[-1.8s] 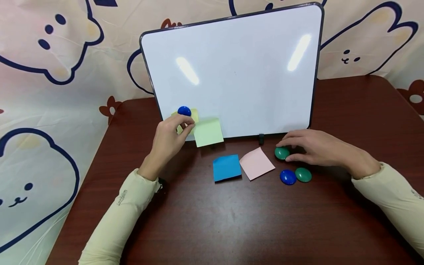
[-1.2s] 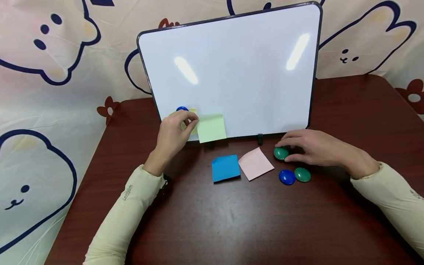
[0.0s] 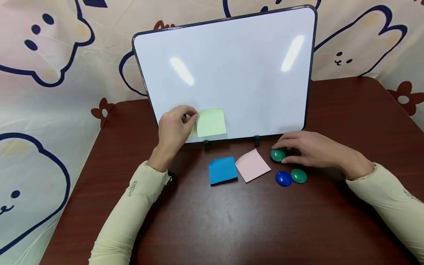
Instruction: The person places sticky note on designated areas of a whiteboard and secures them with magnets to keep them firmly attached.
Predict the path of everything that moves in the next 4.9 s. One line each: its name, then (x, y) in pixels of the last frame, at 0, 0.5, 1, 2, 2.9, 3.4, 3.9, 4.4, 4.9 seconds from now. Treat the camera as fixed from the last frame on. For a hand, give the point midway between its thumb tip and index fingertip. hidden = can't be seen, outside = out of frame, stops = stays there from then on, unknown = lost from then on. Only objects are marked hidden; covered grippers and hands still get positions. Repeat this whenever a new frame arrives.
round green magnet: (278, 155) (278, 155) (277, 154) (276, 151) (271, 146) (267, 142) (263, 139) (259, 137) (256, 136)
right hand: (274, 157) (274, 158) (274, 157) (273, 153) (268, 149) (264, 146) (260, 143) (256, 141) (252, 139)

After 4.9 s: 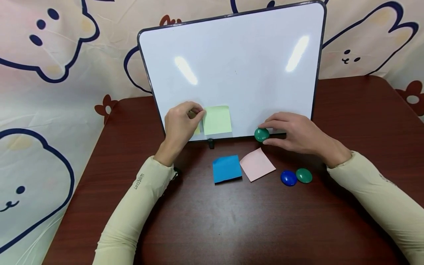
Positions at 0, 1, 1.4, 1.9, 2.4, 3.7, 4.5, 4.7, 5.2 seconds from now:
round green magnet: (262, 135) (258, 131) (256, 129) (252, 128) (248, 127) (238, 115) (229, 113) (226, 111) (221, 110)
right hand: (258, 137) (255, 134) (253, 132) (249, 131) (245, 129) (235, 117) (226, 115) (223, 113) (218, 111)

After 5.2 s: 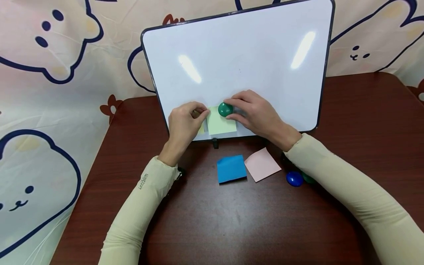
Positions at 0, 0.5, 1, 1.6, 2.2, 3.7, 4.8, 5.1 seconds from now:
left hand: (203, 110) (204, 110) (204, 110) (204, 110) (204, 110) (207, 118) (212, 159) (215, 160)
right hand: (222, 111) (216, 110) (214, 109) (215, 108) (220, 111) (263, 153) (284, 175) (286, 180)

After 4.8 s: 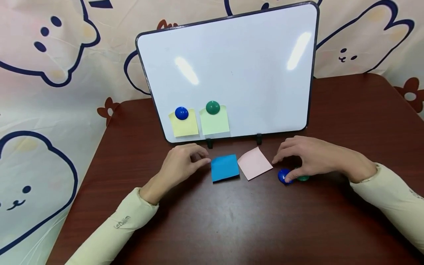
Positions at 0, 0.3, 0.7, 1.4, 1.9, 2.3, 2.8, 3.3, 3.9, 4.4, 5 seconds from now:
blue sticky note: (225, 168) (225, 168) (225, 168) (225, 168) (225, 167) (225, 169) (223, 169) (223, 166) (225, 159) (224, 157) (225, 149)
round blue magnet: (285, 176) (285, 176) (282, 173) (281, 173) (279, 167) (279, 166) hidden hidden (280, 163) stops
left hand: (205, 159) (208, 159) (208, 158) (210, 161) (210, 161) (211, 160) (210, 158) (211, 155) (209, 149) (209, 145) (209, 138)

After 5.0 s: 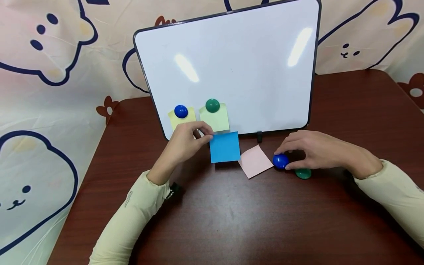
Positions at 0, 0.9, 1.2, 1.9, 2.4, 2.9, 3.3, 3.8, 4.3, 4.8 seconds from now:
blue sticky note: (225, 147) (229, 139) (231, 137) (233, 134) (237, 128) (242, 122) (243, 118) (244, 115) stops
left hand: (208, 136) (211, 129) (213, 127) (217, 124) (221, 118) (226, 112) (228, 108) (228, 105) stops

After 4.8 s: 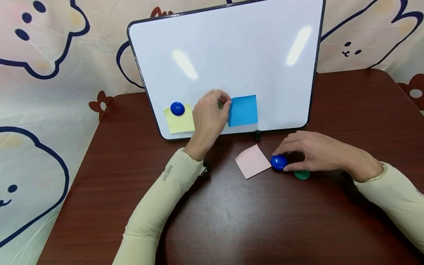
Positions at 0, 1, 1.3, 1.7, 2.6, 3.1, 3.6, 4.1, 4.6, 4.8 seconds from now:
round blue magnet: (279, 163) (278, 156) (278, 153) (276, 149) (268, 132) (260, 128) (255, 118) (253, 115) (249, 111) (249, 110)
right hand: (275, 164) (275, 158) (275, 155) (273, 152) (267, 136) (260, 131) (254, 121) (252, 117) (248, 114) (248, 112)

